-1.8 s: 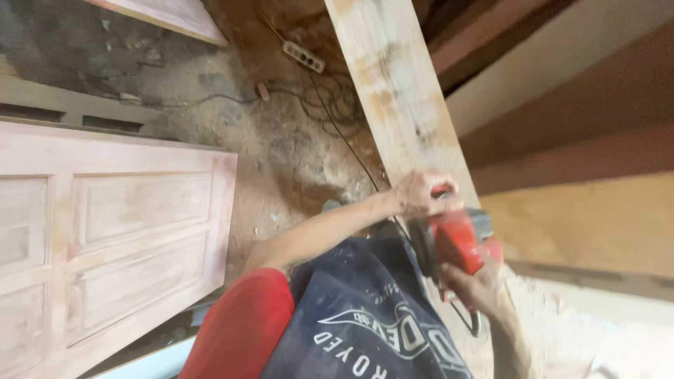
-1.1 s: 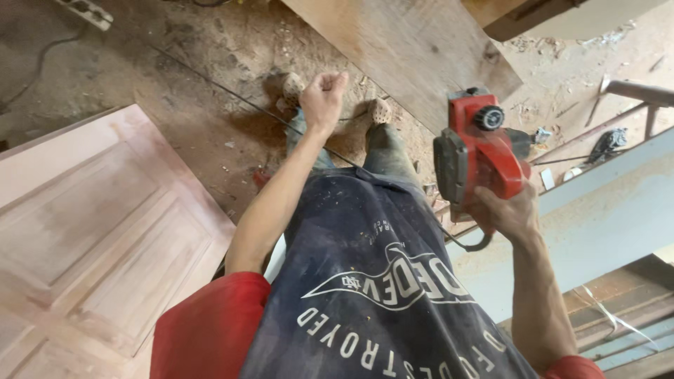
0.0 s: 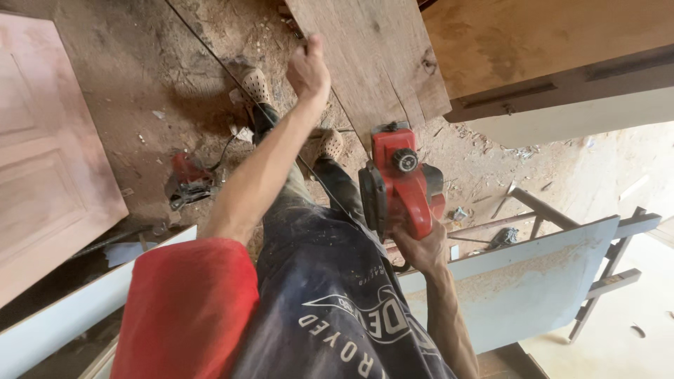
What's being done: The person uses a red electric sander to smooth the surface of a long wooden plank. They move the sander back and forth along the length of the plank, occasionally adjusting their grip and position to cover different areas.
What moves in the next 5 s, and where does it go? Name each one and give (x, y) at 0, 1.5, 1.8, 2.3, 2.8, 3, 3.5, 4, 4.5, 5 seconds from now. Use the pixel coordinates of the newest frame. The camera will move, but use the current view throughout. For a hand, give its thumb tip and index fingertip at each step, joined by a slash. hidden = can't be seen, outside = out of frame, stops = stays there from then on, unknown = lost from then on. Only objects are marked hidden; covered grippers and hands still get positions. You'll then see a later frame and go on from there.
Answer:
red electric planer: (400, 187) (352, 88) (342, 68) (331, 48) (312, 10) outside outside outside (355, 78) outside
black power cord: (258, 107) (324, 157) (338, 149) (336, 152) (298, 122) (298, 122) (298, 122) (298, 122) (333, 160) (312, 132)
left hand: (313, 34)/(318, 63) (333, 145)/(335, 159) (365, 165)/(366, 160) (380, 157)/(361, 135) (364, 148)/(341, 134) (369, 125)/(356, 121) (362, 97)/(359, 102) (364, 104)/(353, 105) (355, 168)/(356, 141) (346, 152)/(341, 126)
right hand: (396, 230)/(396, 217) (366, 119)/(363, 107) (356, 91)/(350, 83) (336, 55)/(334, 54) (314, 9)/(315, 8) outside outside outside (365, 111)/(370, 102) (318, 16)/(315, 12)

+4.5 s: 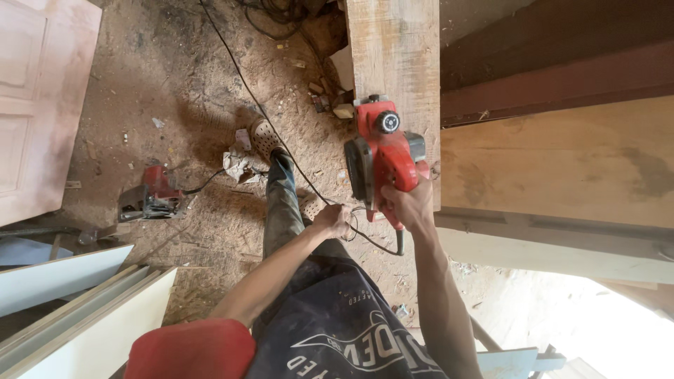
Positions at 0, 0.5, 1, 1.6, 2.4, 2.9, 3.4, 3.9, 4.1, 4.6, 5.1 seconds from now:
red electric planer: (385, 160) (372, 80) (364, 13) outside outside outside outside outside outside outside outside
black power cord: (342, 219) (333, 189) (313, 149) (284, 94) outside outside outside outside outside outside outside
left hand: (343, 233)/(350, 209) (340, 216)/(341, 192) (313, 175)/(312, 157) (290, 129)/(281, 118) (248, 24)/(231, 23) outside outside outside outside outside outside
right hand: (386, 188)/(391, 182) (375, 106)/(375, 103) (372, 12)/(372, 11) outside outside outside outside outside outside outside outside

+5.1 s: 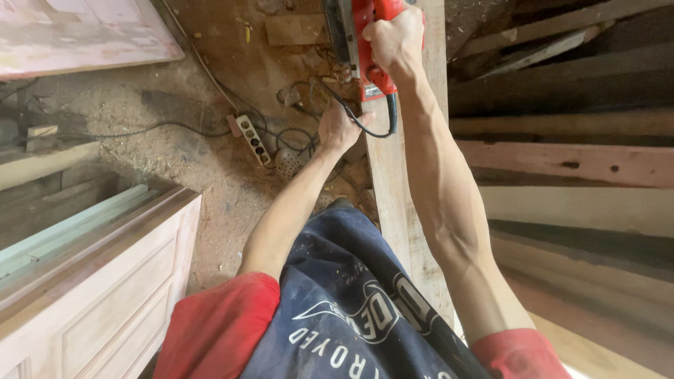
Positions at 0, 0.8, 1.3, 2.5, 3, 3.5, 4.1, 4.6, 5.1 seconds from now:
red electric planer: (371, 37) outside outside outside outside outside outside outside outside
black power cord: (356, 122) (346, 86) (344, 56) outside outside outside outside outside outside
left hand: (374, 116)/(347, 96) (377, 110)/(339, 58) (368, 70)/(343, 39) outside outside outside outside outside outside
right hand: (370, 29)/(373, 27) outside outside outside outside outside outside outside outside

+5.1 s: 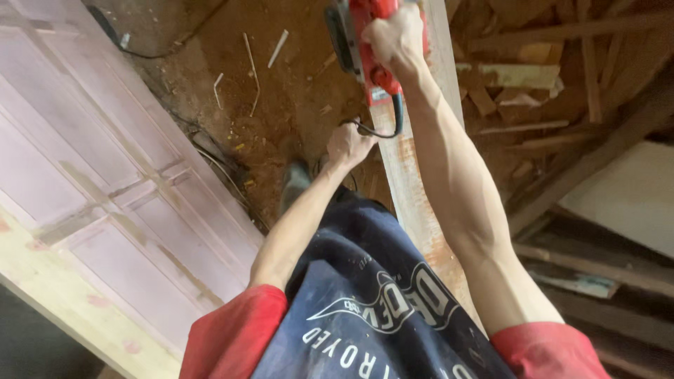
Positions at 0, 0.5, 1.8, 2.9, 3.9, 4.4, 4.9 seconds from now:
red electric planer: (374, 37) outside (397, 158) (350, 4) (412, 191) (391, 118) (378, 58)
black power cord: (363, 127) (373, 113) (373, 113) (361, 139) (351, 216) (348, 199) (334, 163)
left hand: (380, 136)/(357, 120) (347, 113)/(354, 108) (348, 109)/(352, 108) (362, 163)/(355, 167) (341, 178)/(331, 178) (321, 151)/(314, 149) (311, 146)/(286, 148)
right hand: (370, 36)/(377, 30) outside (400, 188)/(396, 183) (356, 10)/outside (411, 224)/(412, 217) (392, 148)/(391, 147) (378, 69)/(380, 67)

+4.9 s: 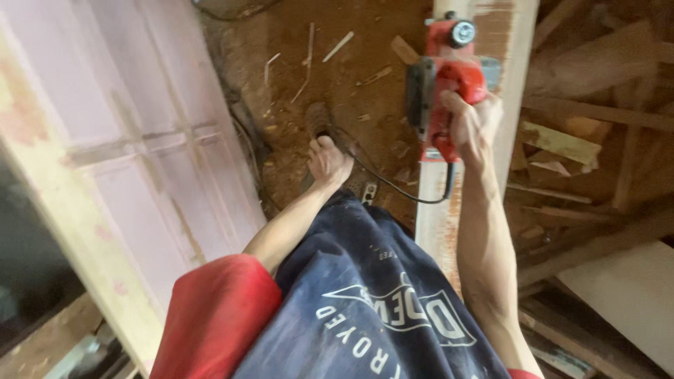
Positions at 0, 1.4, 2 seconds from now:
red electric planer: (451, 86) outside outside
black power cord: (369, 171) outside outside
left hand: (350, 148)/(325, 143) (435, 22)/(412, 13) outside
right hand: (448, 96)/(449, 95) outside outside

